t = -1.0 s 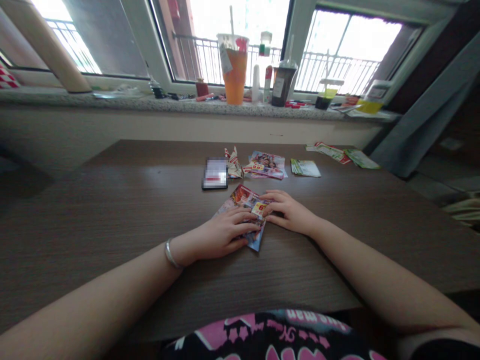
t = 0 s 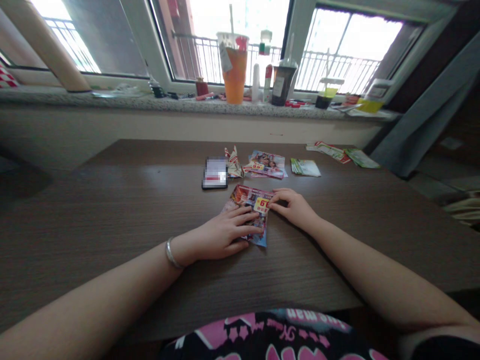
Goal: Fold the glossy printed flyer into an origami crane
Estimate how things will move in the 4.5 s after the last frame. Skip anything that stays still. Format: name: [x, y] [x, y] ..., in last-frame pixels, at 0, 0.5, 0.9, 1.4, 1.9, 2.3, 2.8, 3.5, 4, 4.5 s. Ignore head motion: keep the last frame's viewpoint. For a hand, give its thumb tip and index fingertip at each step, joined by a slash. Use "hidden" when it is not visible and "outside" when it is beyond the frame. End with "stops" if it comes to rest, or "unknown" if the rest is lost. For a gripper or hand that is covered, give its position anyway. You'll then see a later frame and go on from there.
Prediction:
left hand: [249, 245]/[266, 233] [249, 247]/[267, 233] [250, 248]/[268, 231] [248, 247]/[267, 228] [249, 247]/[266, 226] [249, 245]/[262, 214] [251, 234]/[256, 199] [250, 226]/[255, 194] [255, 241]/[256, 194] [248, 222]/[249, 187]
right hand: [269, 205]/[269, 205] [269, 203]/[269, 205] [270, 200]/[271, 202] [271, 204]/[270, 203] [271, 204]/[272, 198] [272, 199]/[278, 192] [265, 209]/[267, 205] [263, 212]/[263, 210] [261, 214]/[261, 211] [264, 207]/[268, 201]

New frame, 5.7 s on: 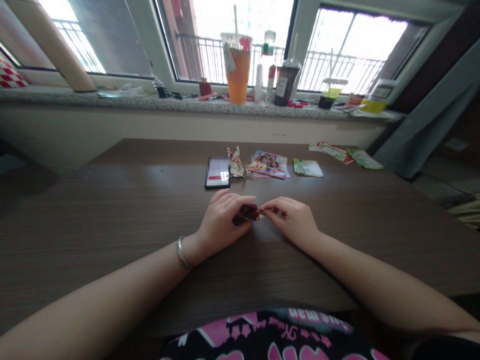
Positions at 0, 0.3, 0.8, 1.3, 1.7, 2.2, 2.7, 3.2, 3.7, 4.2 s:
glossy printed flyer sheet: [251, 212] [250, 207] [253, 207] [251, 203] [254, 202] [256, 205] [255, 206] stops
left hand: [250, 219]/[255, 202] [249, 211]/[249, 207] [250, 216]/[258, 204] [253, 215]/[254, 214] [251, 213]/[250, 213] [250, 212]/[249, 213] [250, 213]/[245, 216] [250, 213]/[245, 216] [250, 213]/[246, 214] [250, 214]/[250, 215]

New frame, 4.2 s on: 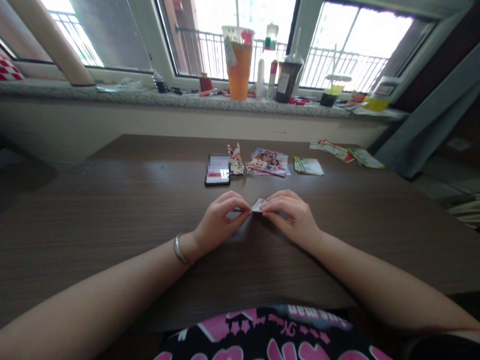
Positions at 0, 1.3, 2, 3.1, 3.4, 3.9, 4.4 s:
glossy printed flyer sheet: [257, 206] [256, 207] [255, 206] [258, 204] [260, 201] [258, 203] [251, 198]
left hand: [250, 211]/[250, 212] [253, 217]/[252, 221] [250, 219]/[247, 224] [244, 217]/[249, 215] [239, 209]/[241, 208] [241, 205]/[243, 205] [235, 203]/[237, 197]
right hand: [265, 213]/[262, 214] [263, 217]/[261, 219] [265, 213]/[262, 216] [267, 213]/[268, 217] [270, 212]/[272, 216] [267, 216]/[266, 219] [272, 207]/[265, 197]

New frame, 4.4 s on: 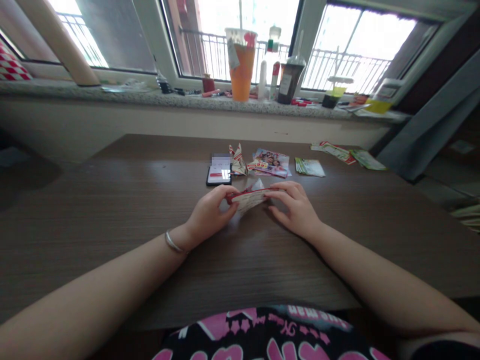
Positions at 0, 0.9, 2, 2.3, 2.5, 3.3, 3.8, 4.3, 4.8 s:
glossy printed flyer sheet: [251, 197] [256, 208] [255, 207] stops
left hand: [235, 202]/[238, 196] [245, 220]/[256, 204] [247, 227]/[260, 225] [247, 233]/[262, 224] [248, 236]/[262, 229] [250, 240]/[269, 235] [250, 244]/[268, 241] stops
right hand: [272, 206]/[266, 196] [264, 227]/[256, 220] [273, 218]/[258, 201] [273, 216]/[261, 204] [271, 214]/[263, 204] [270, 208]/[267, 203] [267, 207]/[268, 193] [268, 202]/[272, 197] [268, 202]/[273, 201]

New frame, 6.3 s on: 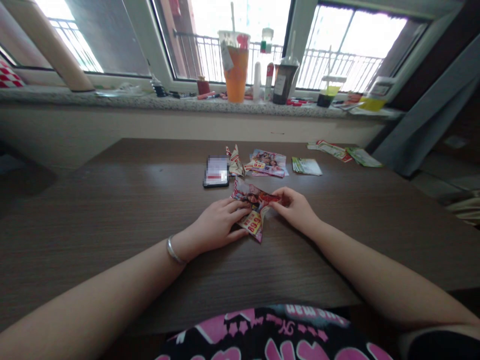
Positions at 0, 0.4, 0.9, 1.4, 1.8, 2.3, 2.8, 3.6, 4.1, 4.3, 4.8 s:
glossy printed flyer sheet: [254, 206] [254, 205] [254, 205] [253, 212] [251, 213] [250, 215] [248, 213] [249, 210] [249, 214] [251, 210] [253, 196]
left hand: [250, 232]/[254, 214] [249, 231]/[254, 211] [247, 234]/[254, 200] [247, 227]/[252, 195] [247, 224]/[251, 191] [246, 227]/[251, 192] [249, 222]/[251, 193] [246, 213]/[244, 209] [249, 217]/[250, 211] [249, 218]/[250, 213] [246, 208]/[246, 210]
right hand: [270, 204]/[271, 201] [266, 206]/[269, 206] [267, 206]/[264, 201] [265, 209]/[262, 208] [264, 212]/[266, 214] [263, 211]/[262, 212] [262, 210]/[258, 212] [260, 215]/[257, 211] [259, 214]/[257, 215] [260, 214]/[257, 215] [263, 213]/[260, 214]

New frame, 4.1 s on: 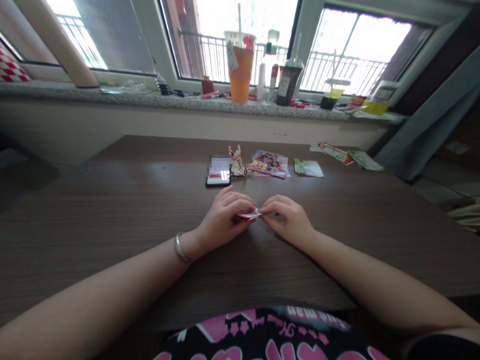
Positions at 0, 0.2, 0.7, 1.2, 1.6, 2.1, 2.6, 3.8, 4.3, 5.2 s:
glossy printed flyer sheet: [253, 214] [254, 211] [257, 196] [259, 200] [257, 199] [258, 205] [258, 210] [256, 208] stops

